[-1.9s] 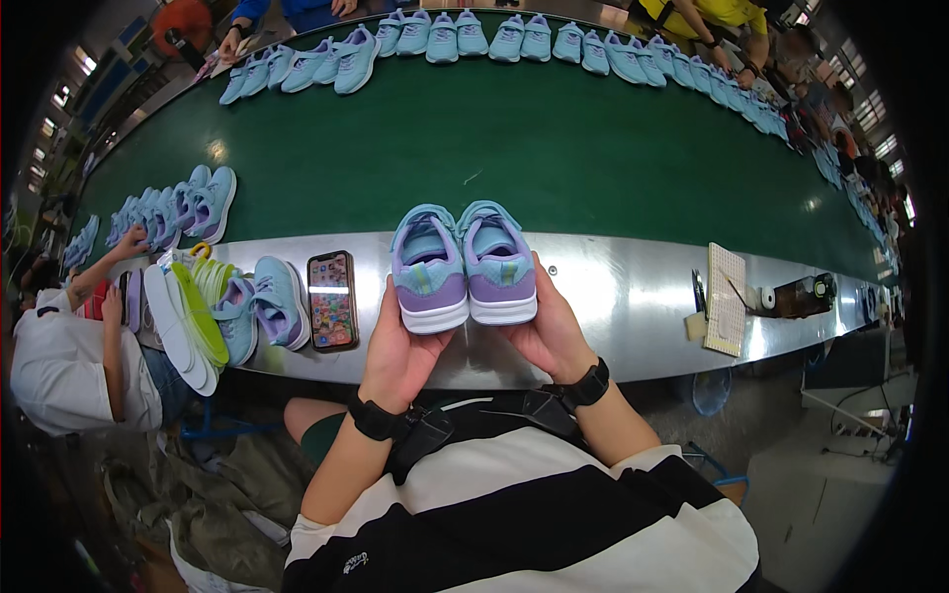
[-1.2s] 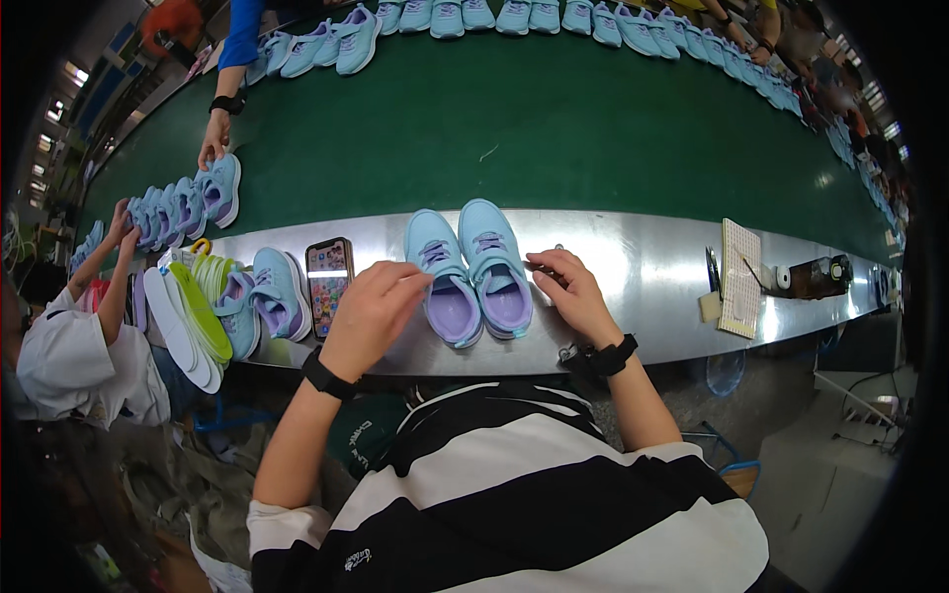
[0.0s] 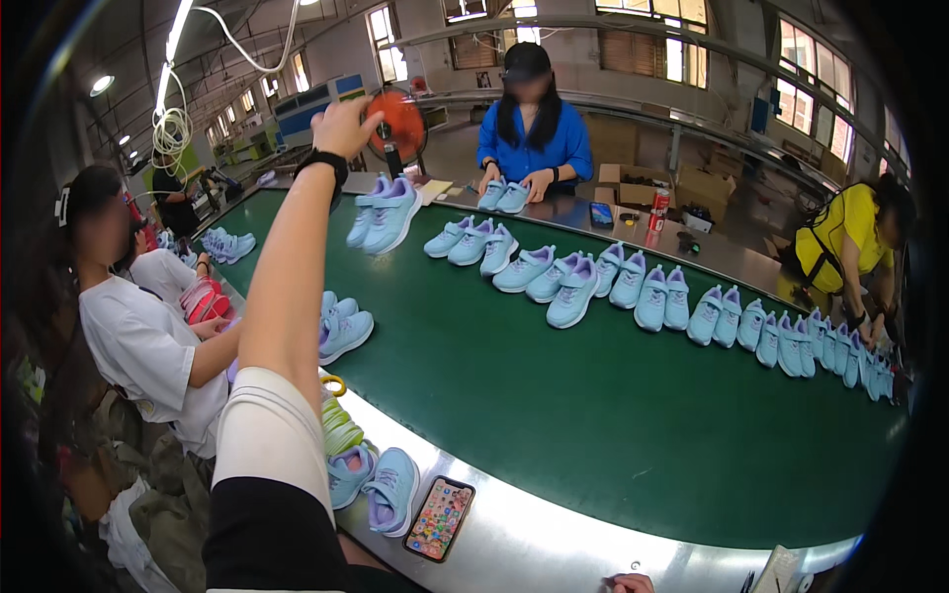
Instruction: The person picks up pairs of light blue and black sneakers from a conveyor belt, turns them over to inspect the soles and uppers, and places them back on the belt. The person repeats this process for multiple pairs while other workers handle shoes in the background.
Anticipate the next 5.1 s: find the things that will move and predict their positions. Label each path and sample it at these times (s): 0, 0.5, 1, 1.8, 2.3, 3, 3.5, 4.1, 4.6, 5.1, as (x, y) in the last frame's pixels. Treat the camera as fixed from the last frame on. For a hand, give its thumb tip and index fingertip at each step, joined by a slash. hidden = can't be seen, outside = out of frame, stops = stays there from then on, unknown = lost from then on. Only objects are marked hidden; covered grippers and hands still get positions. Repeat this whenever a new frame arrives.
light blue and purple sneaker: (368, 212) (403, 244) stops
light blue and purple sneaker: (393, 215) (426, 243) stops
light blue and purple sneaker: (338, 314) (338, 314) (337, 317) (398, 354) (490, 547) (482, 546) (466, 558) (471, 561) (481, 539) (461, 571)
light blue and purple sneaker: (346, 337) (350, 332) (353, 336) (429, 368) (558, 542) (544, 542) (557, 549) (547, 559) (552, 526) (545, 557)
left hand: (381, 117)/(367, 106) (342, 360)/(323, 318) (344, 356)/(335, 314) (417, 376)/(399, 358) (476, 572)/(469, 541) (453, 554)/(470, 527) (441, 571)/(439, 549) (455, 551)/(465, 522) (453, 514)/(487, 515) (435, 537)/(460, 516)
right hand: (619, 587)/(616, 581) (614, 585)/(611, 580) (603, 584)/(602, 579) (579, 568)/(578, 566) (537, 587)/(573, 559) (536, 585)/(540, 556) outside/(565, 574) (561, 579)/(580, 550) (574, 542)/(547, 525) (564, 585)/(562, 549)

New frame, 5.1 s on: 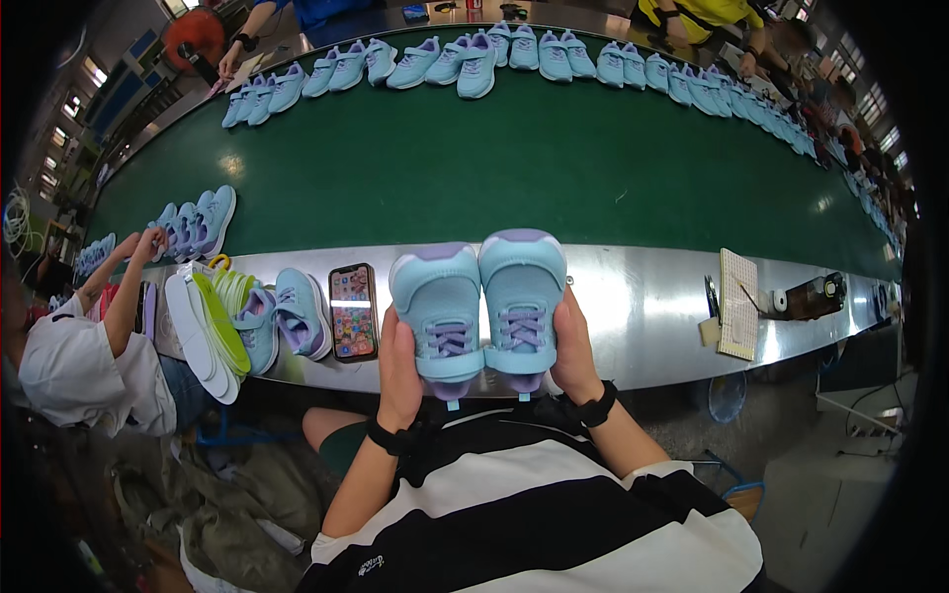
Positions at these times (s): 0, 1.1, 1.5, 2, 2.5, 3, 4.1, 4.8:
light blue and purple sneaker: (439, 314) (458, 301) (470, 295) (371, 256) (178, 120) hidden hidden (312, 75)
light blue and purple sneaker: (520, 304) (527, 314) (541, 308) (452, 284) (208, 99) hidden hidden (355, 67)
light blue and purple sneaker: hidden hidden hidden (243, 216) (243, 216) (256, 221) (583, 298) (615, 308)
light blue and purple sneaker: hidden hidden hidden (269, 209) (269, 209) (288, 215) (635, 299) (672, 299)
left hand: (400, 321)/(413, 292) (456, 359)/(475, 353) (482, 337)/(502, 330) (398, 270)/(374, 260) (164, 66)/(156, 71) (262, 229)/(255, 223) (569, 338)/(553, 311) (606, 350)/(583, 316)
right hand: (556, 305)/(531, 277) (505, 333)/(514, 295) (573, 313)/(571, 295) (596, 344)/(596, 320) (588, 343)/(584, 328) (592, 330)/(590, 317) (642, 335)/(637, 308) (686, 337)/(681, 295)

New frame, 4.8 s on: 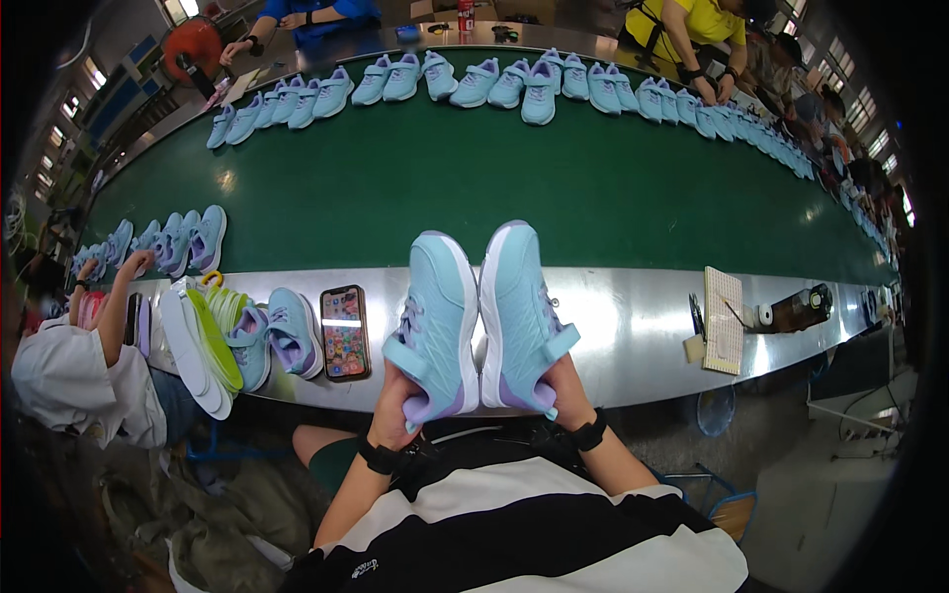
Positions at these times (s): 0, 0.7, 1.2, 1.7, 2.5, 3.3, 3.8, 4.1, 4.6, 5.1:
light blue and purple sneaker: (437, 326) (445, 347) (432, 328) (439, 312) (448, 334) (144, 119) (198, 127) stops
light blue and purple sneaker: (517, 317) (506, 339) (511, 321) (499, 305) (469, 278) (157, 113) (216, 114) stops
light blue and purple sneaker: hidden hidden hidden hidden (195, 239) (195, 239) (195, 239) (199, 238) (236, 206) (405, 322)
light blue and purple sneaker: hidden hidden hidden hidden (223, 234) (223, 234) (231, 236) (229, 233) (259, 203) (470, 325)
left hand: (415, 368)/(408, 333) (447, 395)/(427, 349) (395, 336)/(430, 327) (409, 333)/(415, 308) (441, 317)/(455, 304) (134, 56)/(125, 46) (247, 260)/(213, 236) (242, 254)/(206, 241) (270, 216)/(241, 203) (411, 370)/(399, 341)
right hand: (525, 359)/(530, 313) (516, 386)/(528, 328) (539, 313)/(507, 306) (529, 303)/(513, 289) (544, 322)/(537, 314) (528, 338)/(522, 333) (514, 336)/(509, 333) (509, 338)/(505, 335) (492, 338)/(490, 336) (471, 366)/(491, 320)

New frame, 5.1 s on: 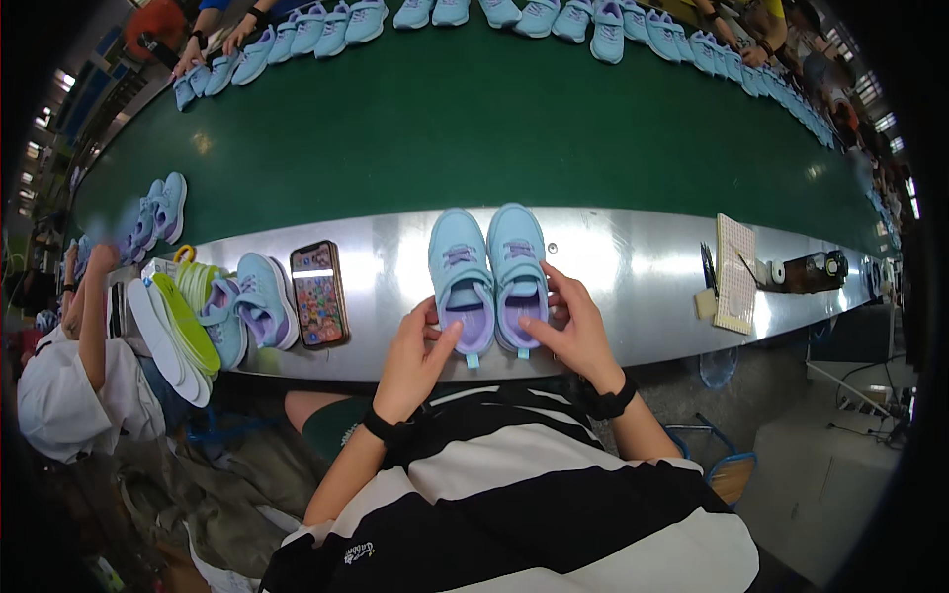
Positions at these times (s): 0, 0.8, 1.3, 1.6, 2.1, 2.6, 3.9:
light blue and purple sneaker: (461, 282) (415, 284) (427, 295) (425, 300) (420, 265) (413, 305) (285, 166)
light blue and purple sneaker: (519, 276) (516, 263) (505, 281) (513, 284) (492, 248) (508, 287) (335, 226)
left hand: (458, 332)/(438, 298) (421, 348)/(378, 291) (437, 345)/(400, 294) (394, 297)/(400, 271) (378, 278)/(411, 262) (355, 307)/(386, 280) (280, 220)/(272, 201)
right hand: (525, 323)/(543, 269) (531, 328)/(545, 256) (518, 334)/(522, 274) (544, 274)/(533, 250) (531, 246)/(489, 238) (544, 268)/(508, 254) (535, 272)/(525, 264)

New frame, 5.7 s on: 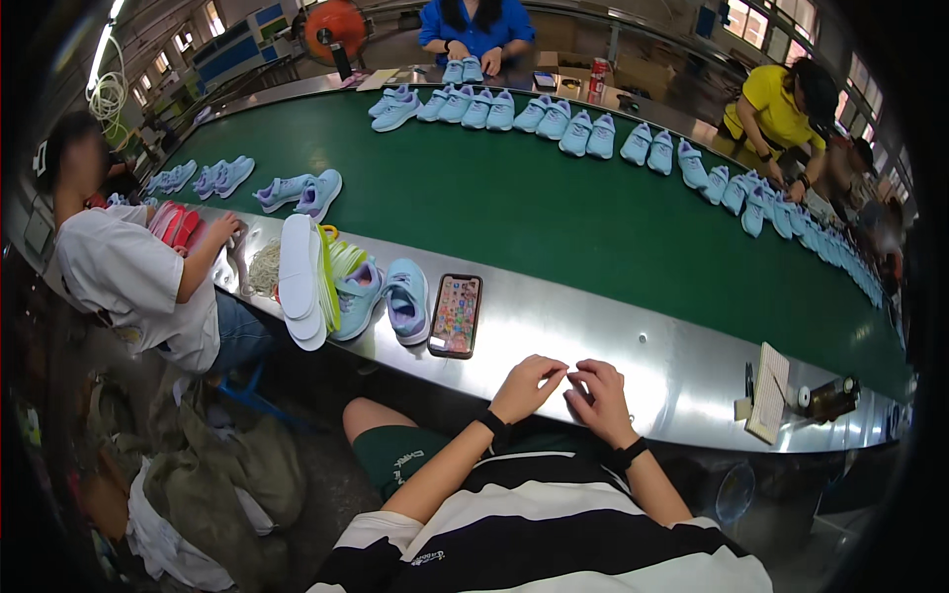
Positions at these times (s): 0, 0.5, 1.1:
left hand: (563, 374)/(564, 367) (539, 362)/(550, 352) (528, 353)/(540, 348)
right hand: (571, 393)/(575, 377) (558, 388)/(567, 363) (554, 385)/(562, 361)

